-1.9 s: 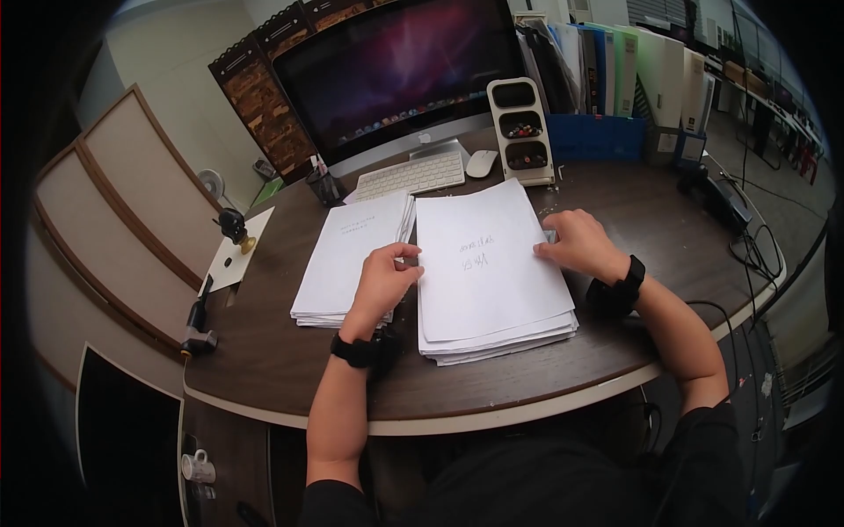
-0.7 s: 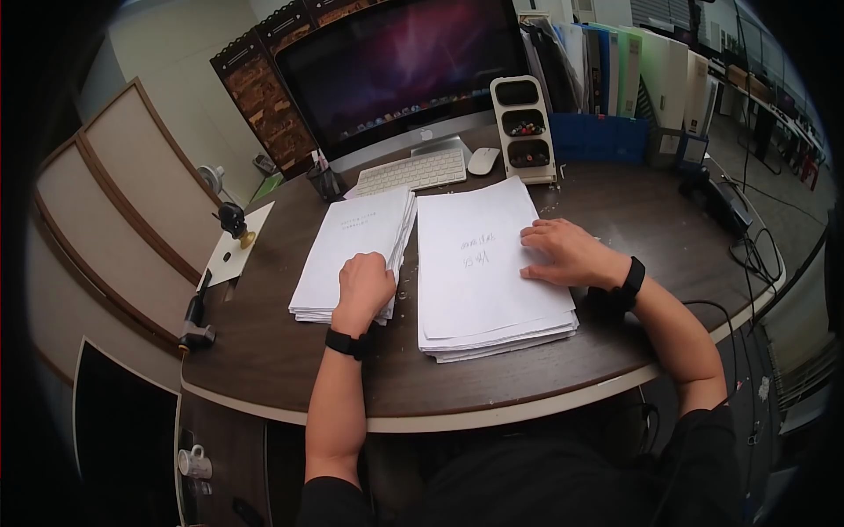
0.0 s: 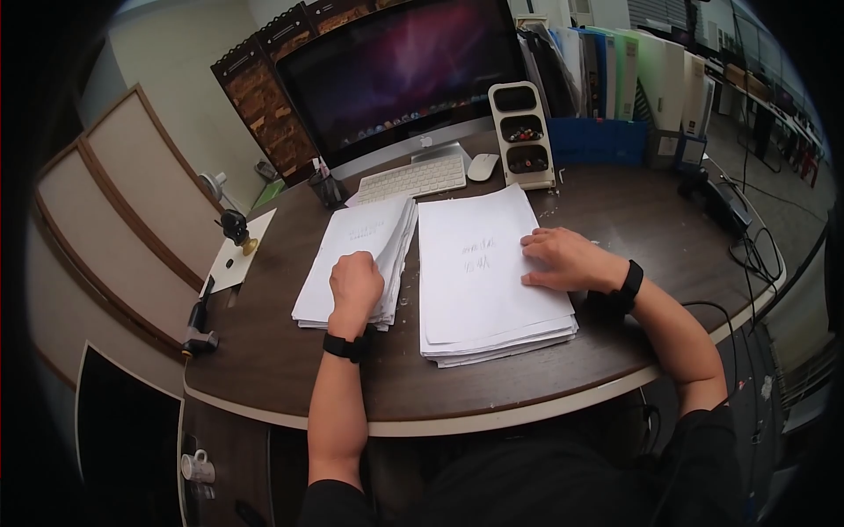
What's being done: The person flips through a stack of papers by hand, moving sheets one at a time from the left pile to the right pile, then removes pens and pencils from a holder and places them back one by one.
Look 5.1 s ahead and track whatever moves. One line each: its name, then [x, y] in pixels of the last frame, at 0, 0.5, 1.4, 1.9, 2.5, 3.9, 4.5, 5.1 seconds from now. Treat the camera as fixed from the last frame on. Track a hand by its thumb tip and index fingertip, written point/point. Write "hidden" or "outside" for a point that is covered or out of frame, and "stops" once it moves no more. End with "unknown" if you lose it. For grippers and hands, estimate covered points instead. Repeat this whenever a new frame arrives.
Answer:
sheet with printed form and paragraph: [352, 246] [409, 159] [488, 260] [490, 263] [488, 265] hidden hidden hidden
white sheet with faint pink scribble: hidden hidden [357, 254] [357, 254] [357, 254] [457, 188] [486, 264] [488, 266]
left hand: [376, 262]/[368, 265] [357, 229]/[337, 199] [434, 288]/[430, 283] [431, 282]/[425, 280] [394, 280]/[373, 281] [387, 231]/[390, 229] [428, 288]/[418, 259] [436, 284]/[419, 291]
right hand: [529, 278]/[537, 261] [521, 248]/[522, 210] [550, 279]/[551, 254] [544, 272]/[554, 248] [524, 278]/[527, 247] [522, 234]/[521, 207] [538, 263]/[541, 241] [534, 264]/[564, 260]

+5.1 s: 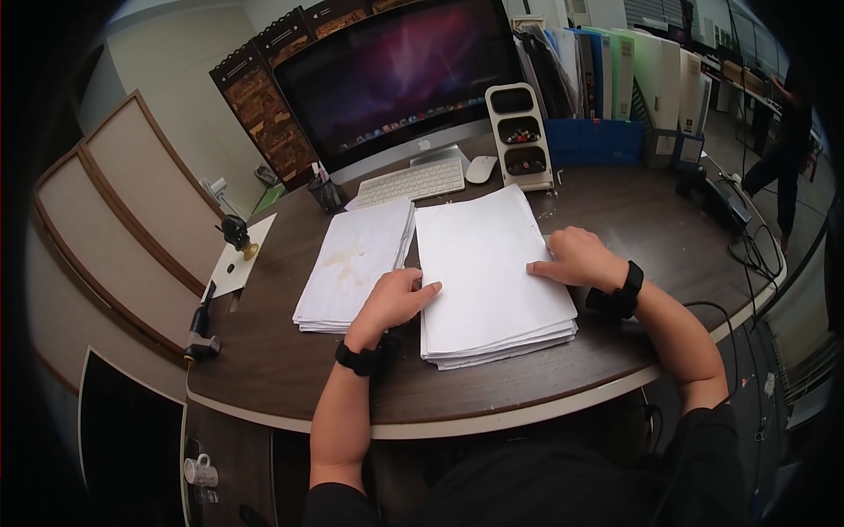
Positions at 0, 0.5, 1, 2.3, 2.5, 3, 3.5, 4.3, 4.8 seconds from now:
white sheet with yellow stains: [355, 262] [355, 262] [355, 262] [360, 246] [388, 149] [495, 220] [497, 265] [488, 271] [488, 271]
left hand: [436, 287]/[419, 294] [391, 268]/[369, 272] [393, 275]/[375, 286] [364, 258]/[354, 264] [351, 231]/[349, 231] [424, 259]/[424, 251] [430, 272]/[420, 287] [403, 266]/[386, 278] [396, 282]/[377, 285]
right hand: [533, 266]/[562, 261] [526, 256]/[544, 234] [519, 292]/[530, 266] [523, 300]/[526, 268] [520, 285]/[523, 253] [532, 225]/[529, 215] [537, 248]/[539, 234] [543, 256]/[543, 237] [533, 255]/[538, 242]

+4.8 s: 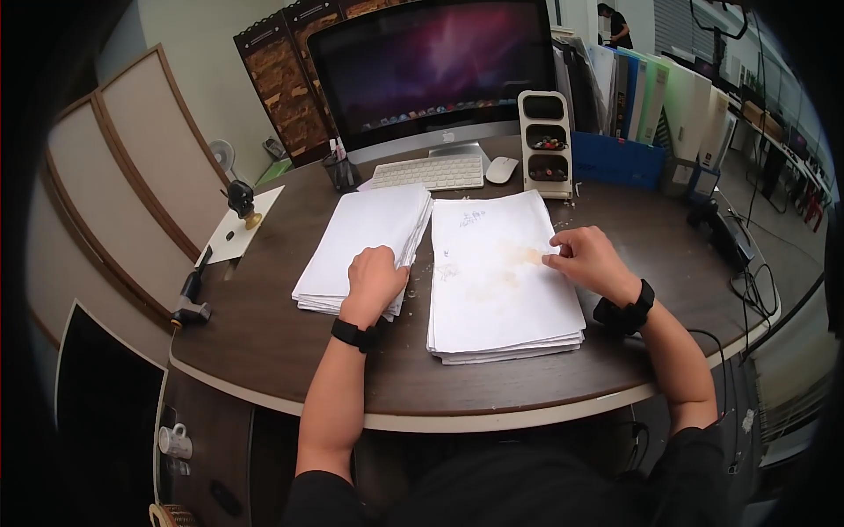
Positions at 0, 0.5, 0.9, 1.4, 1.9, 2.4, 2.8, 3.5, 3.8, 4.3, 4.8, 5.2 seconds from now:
blank white sheet: [365, 241] [367, 238] [405, 136] [478, 220] [508, 256] [506, 268] stops
white sheet with faint yellow-green mark: hidden hidden hidden [368, 238] [368, 238] [368, 238] [368, 238] [368, 238] [368, 238] [368, 238] [369, 235] [408, 127]
left hand: [406, 270]/[386, 271] [389, 261]/[384, 265] [365, 214]/[360, 194] [419, 229]/[420, 195] [458, 269]/[461, 273] [446, 279]/[442, 276] [442, 269]/[429, 266] [457, 293]/[441, 257] [458, 297]/[442, 257] [405, 274]/[380, 268] [387, 255]/[377, 261] [365, 209]/[364, 207]
right hand: [550, 261]/[556, 249] [549, 261]/[554, 249] [547, 247]/[554, 238] [538, 244]/[552, 208] [555, 236]/[553, 218] [553, 255]/[552, 240] [557, 258]/[574, 257] [550, 272]/[572, 262] [531, 301]/[540, 269] [533, 309]/[540, 281] [532, 310]/[539, 282] [533, 305]/[537, 268]

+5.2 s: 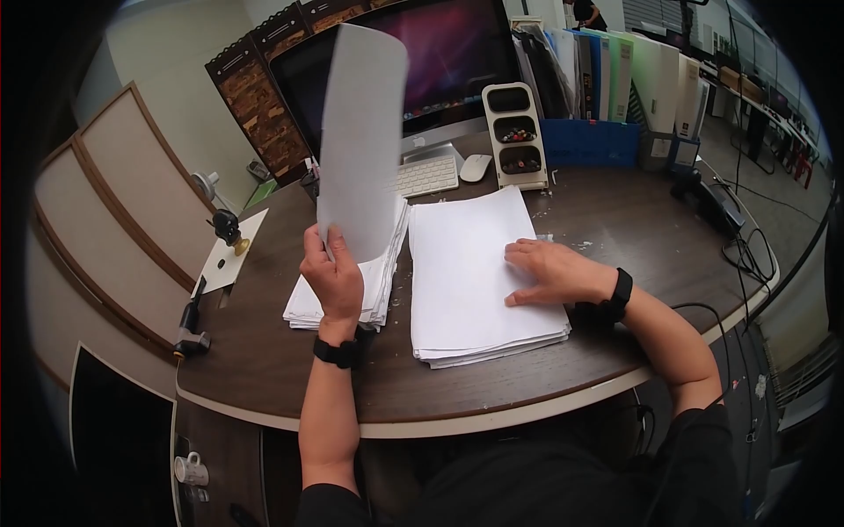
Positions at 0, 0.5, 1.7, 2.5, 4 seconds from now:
white sheet with faint yellow-green mark: [361, 142] [461, 195] [481, 268] stops
left hand: [334, 227]/[334, 225] [397, 238]/[398, 228] [429, 279]/[417, 284] [444, 285]/[414, 249] [345, 253]/[340, 251]
right hand: [513, 301]/[515, 263] [524, 231]/[517, 217] [529, 275]/[556, 266] [515, 268]/[534, 224] [513, 316]/[515, 277]

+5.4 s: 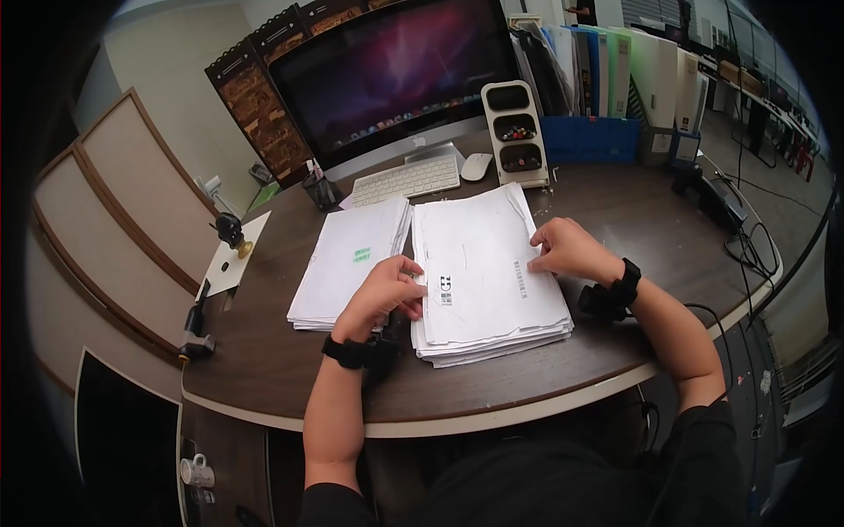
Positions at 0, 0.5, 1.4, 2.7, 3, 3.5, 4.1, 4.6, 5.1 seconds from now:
sheet with printed table and green marks: [350, 258] [350, 258] [348, 254] [478, 252] [481, 268] stops
sheet with blue and red handwriting: hidden hidden hidden [349, 254] [349, 254] [349, 254] [351, 252] [359, 191] [426, 187]
left hand: [424, 289]/[421, 276] [367, 247]/[360, 249] [372, 268]/[367, 270] [423, 271]/[421, 274] [428, 288]/[418, 294] [372, 255]/[355, 265] [375, 272]/[370, 277] [338, 240]/[335, 241] [364, 230]/[369, 235]
right hand: [535, 268]/[536, 247] [530, 252]/[542, 240] [517, 314]/[518, 279] [526, 241]/[534, 252] [529, 256]/[542, 256] [514, 268]/[521, 244] [513, 317]/[514, 280] [514, 317]/[512, 278] [509, 239]/[509, 207]

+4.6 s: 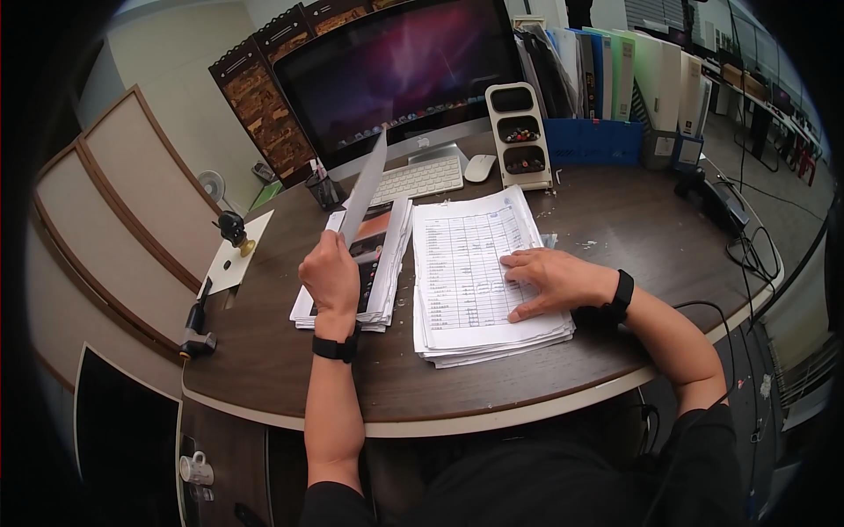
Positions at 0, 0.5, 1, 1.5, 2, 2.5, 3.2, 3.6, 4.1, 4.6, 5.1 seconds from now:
sheet with blue and red handwriting: [364, 191] [430, 187] [481, 262] stops
sheet with car picture and handwritten back: [365, 256] [365, 256] [365, 256] [365, 256] [365, 256] [365, 256] [365, 256] [351, 253] [388, 162] [396, 173] [437, 241]
left hand: [341, 239]/[338, 240] [368, 229]/[373, 235] [426, 274]/[414, 288] [434, 282]/[412, 286] [414, 262]/[400, 260] [397, 277]/[374, 282] [386, 270]/[373, 280] [369, 270]/[369, 272] [351, 233]/[349, 228] [340, 229]/[346, 230] [377, 248]/[380, 239]
right hand: [516, 319]/[515, 279] [512, 241]/[512, 209] [528, 254]/[547, 263] [532, 264]/[561, 261] [533, 261]/[558, 251] [518, 314]/[517, 277] unknown

